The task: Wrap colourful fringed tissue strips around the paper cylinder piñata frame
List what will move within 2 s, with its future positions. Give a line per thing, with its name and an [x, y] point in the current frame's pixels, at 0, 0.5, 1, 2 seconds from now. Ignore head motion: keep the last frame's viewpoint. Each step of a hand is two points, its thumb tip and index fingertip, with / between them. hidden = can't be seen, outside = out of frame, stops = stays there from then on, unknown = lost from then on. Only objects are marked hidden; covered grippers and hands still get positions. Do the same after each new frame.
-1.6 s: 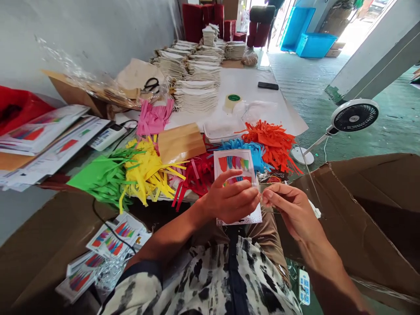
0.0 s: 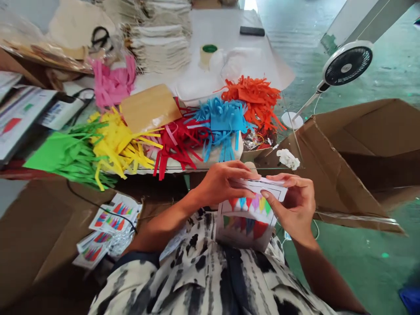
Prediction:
left hand: [256, 198]/[259, 179] [258, 191]/[262, 179] [255, 187]/[263, 178] [260, 187]/[263, 179]
right hand: [263, 195]/[284, 187] [278, 194]/[281, 193] [261, 186]/[264, 185] [263, 187]/[263, 176]

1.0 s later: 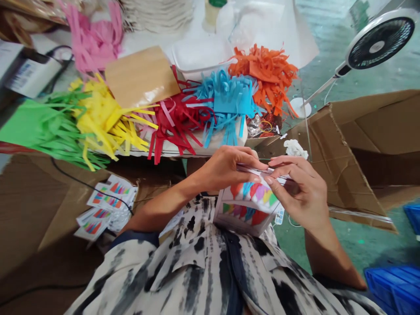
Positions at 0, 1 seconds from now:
right hand: [267, 179]/[271, 179] [268, 180]/[272, 170]

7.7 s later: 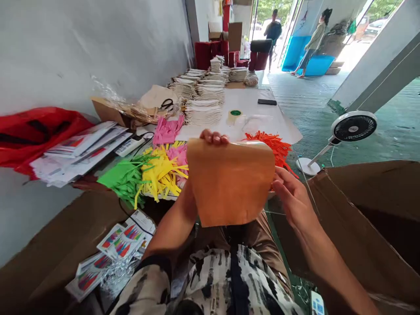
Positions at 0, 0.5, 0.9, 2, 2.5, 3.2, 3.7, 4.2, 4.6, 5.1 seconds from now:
glossy tan paper sheet: [230, 181] [293, 209] [301, 196] [293, 198] [285, 201] [287, 202] [284, 210] [284, 208] [283, 211] [287, 214]
right hand: [272, 184]/[265, 166] [334, 203]/[328, 199] [329, 214]/[370, 192] [320, 211]/[332, 194] [326, 183]/[322, 187] [322, 195]/[320, 191] [319, 200]/[314, 191] [319, 205]/[324, 185] [321, 204]/[318, 197] [327, 203]/[324, 201]

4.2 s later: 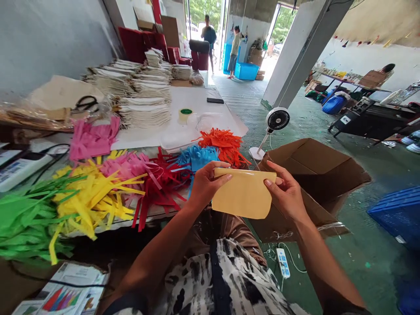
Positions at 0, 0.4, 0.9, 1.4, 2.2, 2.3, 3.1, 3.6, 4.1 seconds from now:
glossy tan paper sheet: [243, 192] [242, 195] [246, 197] [257, 198] [257, 207] [257, 206] [259, 217] stops
left hand: [234, 177]/[230, 169] [234, 176]/[229, 176] [234, 171]/[229, 182] [250, 180]/[245, 172] [255, 179]/[249, 186] [258, 182]/[250, 189] [256, 183]/[256, 183] [253, 179]/[249, 189] [261, 187]/[253, 190]
right hand: [265, 182]/[266, 165] [267, 180]/[264, 175] [270, 178]/[268, 177] [282, 182]/[281, 184] [274, 194]/[271, 186] [268, 192]/[265, 189] [264, 193]/[264, 200] [262, 193]/[261, 200] [264, 192]/[266, 199]

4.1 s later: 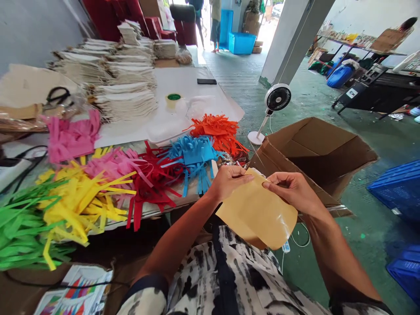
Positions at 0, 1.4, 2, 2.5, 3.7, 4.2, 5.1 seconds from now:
glossy tan paper sheet: [257, 211] [249, 196] [248, 197] [250, 204] [242, 207] [244, 205] [238, 189]
left hand: [259, 179]/[251, 182] [242, 168]/[240, 175] [242, 170]/[241, 172] [246, 176]/[245, 178] [244, 178]/[245, 178] [240, 176]/[240, 178] [203, 170]/[208, 174]
right hand: [262, 184]/[266, 191] [270, 179]/[271, 181] [270, 181]/[269, 180] [259, 181]/[257, 183] [247, 181]/[245, 178] [244, 183]/[245, 169] [229, 174]/[232, 173]

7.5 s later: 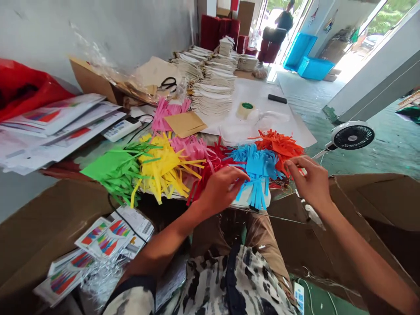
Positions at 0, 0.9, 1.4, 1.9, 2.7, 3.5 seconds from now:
orange fringed tissue tassel: hidden [284, 148] [294, 149] [294, 149] [290, 146] [361, 131]
left hand: [244, 181]/[249, 181] [270, 165]/[270, 166] [279, 167]/[280, 167] [282, 162]/[284, 163] [272, 140]/[279, 138] [292, 132]/[303, 133]
right hand: [286, 164]/[282, 169] [289, 148]/[289, 151] [308, 196]/[308, 194] [318, 190]/[321, 195] [293, 140]/[289, 141] [401, 120]/[410, 119]

